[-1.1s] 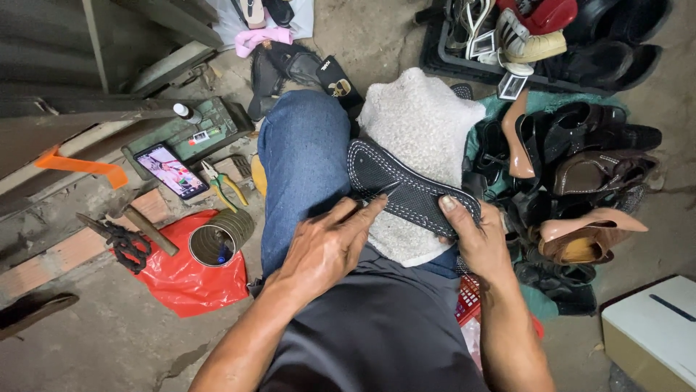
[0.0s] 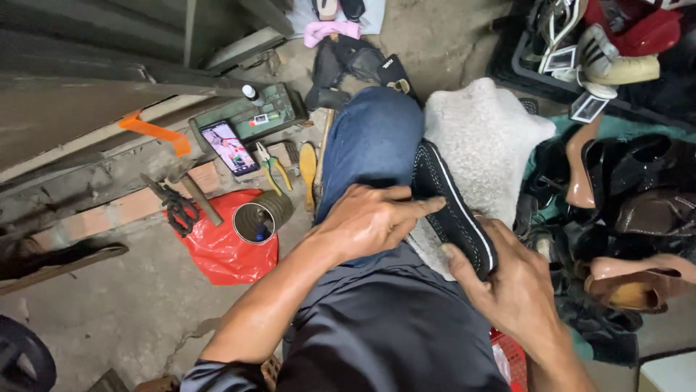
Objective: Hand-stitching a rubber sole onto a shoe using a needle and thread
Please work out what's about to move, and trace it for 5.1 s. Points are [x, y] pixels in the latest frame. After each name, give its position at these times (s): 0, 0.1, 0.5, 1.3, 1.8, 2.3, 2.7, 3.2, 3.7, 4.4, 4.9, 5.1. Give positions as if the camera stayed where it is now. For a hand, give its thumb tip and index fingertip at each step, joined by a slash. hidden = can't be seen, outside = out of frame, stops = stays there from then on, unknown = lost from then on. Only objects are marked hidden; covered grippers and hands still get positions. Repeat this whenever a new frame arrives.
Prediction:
black shoe sole with white stitching: [452, 210] [450, 208] [443, 212] [433, 207] [430, 209] [430, 209] [449, 205] [454, 204] [458, 200] [451, 207] [454, 210] [453, 203]
metal stitching awl needle: hidden hidden hidden [422, 195] [335, 204] [374, 207] [390, 206] hidden hidden [420, 239] [419, 239] [423, 234]
white sewing thread: hidden hidden hidden [447, 201] [396, 195] [407, 197] [423, 199] [432, 219] [444, 196] [439, 215] [443, 215] [445, 210]
left hand: [407, 217]/[437, 202] [404, 216]/[434, 200] [418, 212]/[420, 197] [427, 206]/[418, 201] [364, 218]/[327, 217] [384, 206]/[380, 178] [393, 209]/[416, 205] [436, 249]/[417, 261] [431, 199]/[434, 202] [413, 250]/[430, 240] [419, 244]/[432, 233] [425, 231]/[438, 230]
right hand: [452, 254]/[464, 220] [448, 273]/[465, 225] [498, 209]/[511, 182] [456, 224]/[447, 188] [468, 238]/[459, 236] [416, 289]/[446, 215] [458, 245]/[465, 200] [469, 233]/[459, 211] [485, 230]/[480, 239] [638, 260]/[602, 277] [462, 269]/[475, 226] [471, 247]/[481, 246]

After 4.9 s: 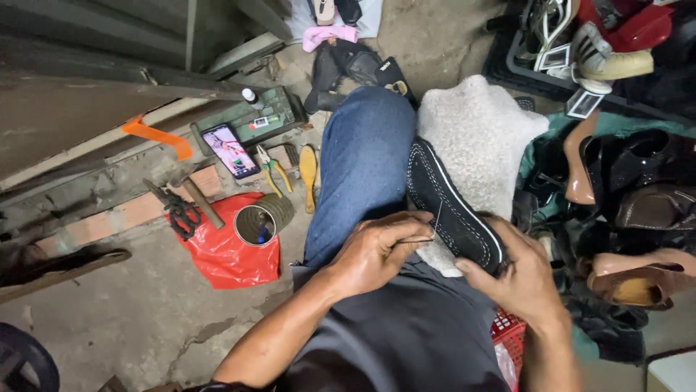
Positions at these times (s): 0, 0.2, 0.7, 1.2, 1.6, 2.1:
black shoe sole with white stitching: [450, 210] [449, 202] [464, 195] [463, 193] [461, 193] [461, 201]
metal stitching awl needle: [415, 240] [419, 234] [447, 196] [447, 195] [446, 195] [442, 197]
white sewing thread: [438, 215] [439, 210] [459, 198] [459, 198] [459, 198] hidden
left hand: [415, 245]/[428, 233] [421, 231]/[434, 229] [422, 229]/[441, 210] [417, 226]/[443, 207] [415, 225]/[442, 206] [404, 218]/[438, 206]
right hand: [460, 268]/[472, 225] [468, 247]/[478, 245] [491, 223]/[485, 234] [492, 221]/[483, 232] [492, 224]/[484, 229] [469, 235]/[474, 225]

